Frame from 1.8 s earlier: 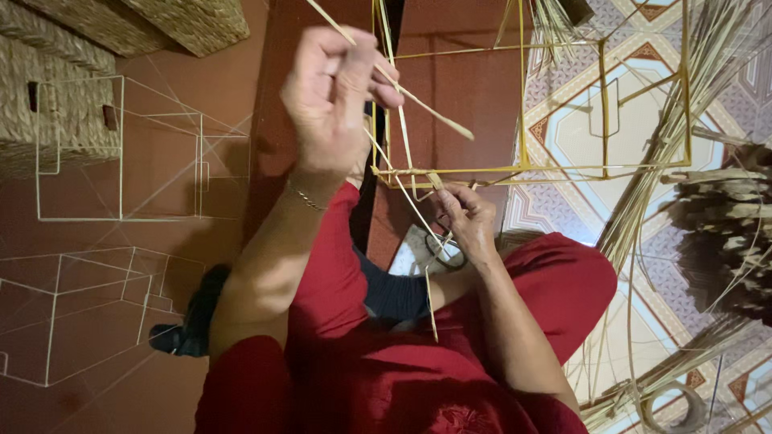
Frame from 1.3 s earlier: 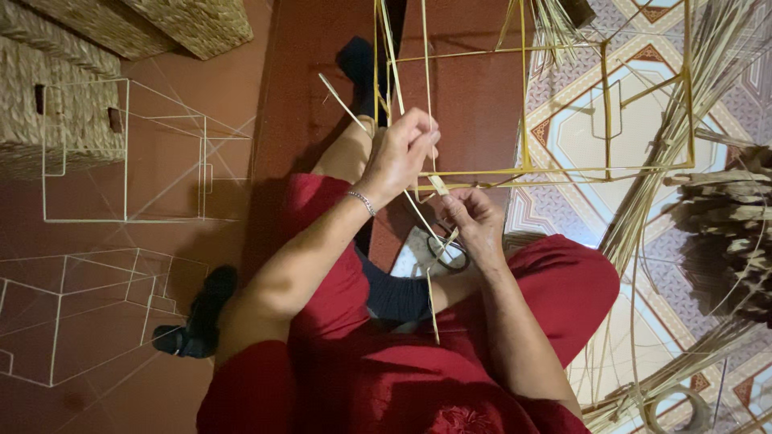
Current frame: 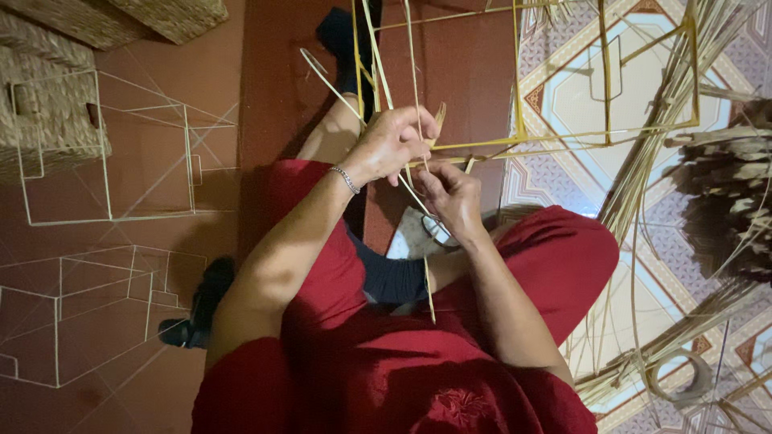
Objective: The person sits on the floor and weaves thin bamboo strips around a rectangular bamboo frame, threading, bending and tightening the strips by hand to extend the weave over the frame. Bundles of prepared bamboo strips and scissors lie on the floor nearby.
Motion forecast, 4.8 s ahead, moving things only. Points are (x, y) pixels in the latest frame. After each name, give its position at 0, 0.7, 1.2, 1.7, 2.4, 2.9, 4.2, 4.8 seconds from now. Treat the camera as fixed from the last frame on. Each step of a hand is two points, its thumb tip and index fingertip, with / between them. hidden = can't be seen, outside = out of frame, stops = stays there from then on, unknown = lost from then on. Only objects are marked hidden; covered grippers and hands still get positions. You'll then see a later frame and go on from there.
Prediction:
yellow rectangular frame: (521, 60) (520, 58) (521, 50) (518, 45) (524, 59) (523, 65) (526, 79) (522, 66)
long thin bamboo strip: (417, 102) (419, 90) (402, 81) (401, 79) (419, 101) (423, 106) (421, 110) (416, 95)
short flat binding strip: (439, 118) (424, 153) (422, 158) (428, 155) (444, 144) (447, 139) (572, 274) (511, 263)
left hand: (427, 149)/(431, 137) (429, 143)/(425, 144) (424, 146)/(426, 136) (424, 155)/(435, 130) (444, 145)/(433, 147) stops
right hand: (422, 176)/(420, 173) (428, 176)/(429, 175) (415, 170)/(414, 165) (439, 167)/(431, 170) (497, 165)/(491, 175) (469, 176)/(480, 183) (491, 263)/(494, 250) (452, 216)/(445, 214)

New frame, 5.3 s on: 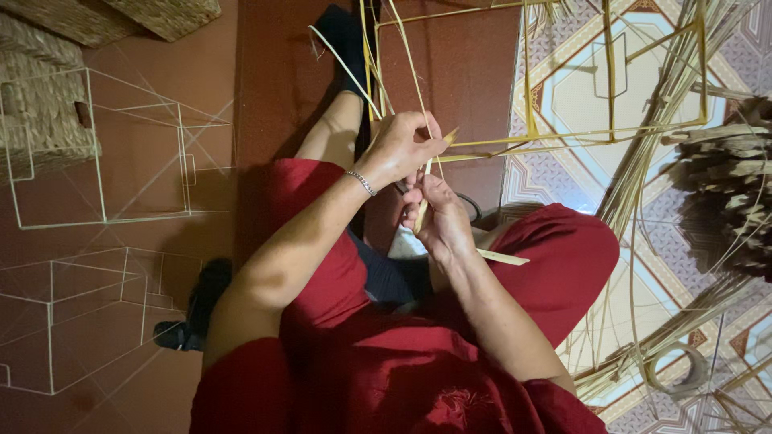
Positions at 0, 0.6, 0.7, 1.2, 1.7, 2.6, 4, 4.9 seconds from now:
long thin bamboo strip: (419, 90) (418, 86) (418, 83) (409, 87) (421, 84) (427, 82) (426, 89) (439, 71)
short flat binding strip: (420, 217) (436, 176) (449, 180) (574, 106) (535, 78) (461, 123) hidden (459, 173)
left hand: (443, 143)/(435, 143) (445, 140)/(438, 130) (445, 143)/(442, 139) (437, 149)/(440, 138) (438, 148)/(443, 146) (442, 157)/(444, 131) (447, 160)/(460, 146) (443, 141)/(455, 137)
right hand: (429, 178)/(416, 181) (436, 186)/(429, 180) (447, 188)/(444, 184) (468, 109)/(488, 107) (478, 125)/(488, 124) (479, 92)/(493, 97) (461, 166)/(471, 162) (627, 236)/(630, 230)

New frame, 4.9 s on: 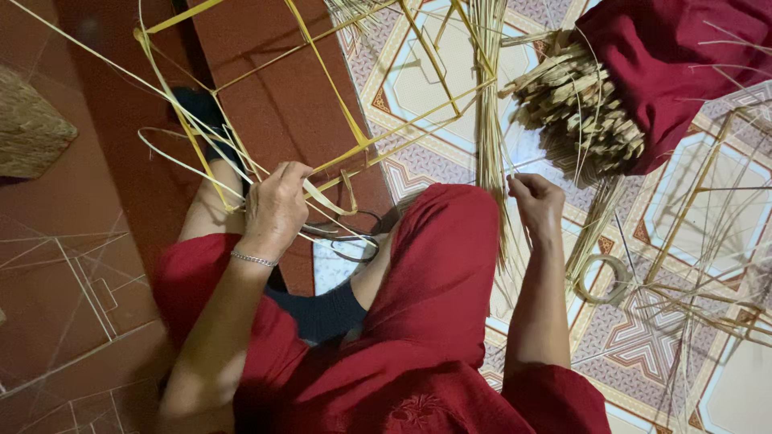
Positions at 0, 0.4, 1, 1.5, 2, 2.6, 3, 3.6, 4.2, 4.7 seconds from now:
long thin bamboo strip: (229, 130) (228, 133) (233, 153) (181, 168) stops
short flat binding strip: (323, 199) (323, 197) (320, 196) (320, 196) (320, 196) (320, 196) (328, 192) (355, 220) (287, 127) (293, 148)
long pale bamboo strip: (502, 151) (484, 219) (451, 336) (234, 196) (222, 172) outside (245, 109) (256, 106) (270, 124) (263, 127)
left hand: (298, 177)/(306, 169) (297, 176)/(306, 166) (294, 183)/(298, 151) (249, 248)/(258, 246) (217, 257)/(219, 228) (136, 231)/(131, 229) (273, 135)/(273, 136) (299, 161)/(293, 163) (313, 172)/(311, 163) (313, 173)/(315, 168)
right hand: (513, 184)/(514, 178) (490, 271)/(487, 268) (455, 295)/(450, 289) (347, 299)/(336, 295) (346, 282)/(332, 280) (346, 210)/(344, 192) (357, 204)/(356, 205) (360, 165)/(350, 177) (351, 119)/(330, 140) (336, 197)/(344, 196)

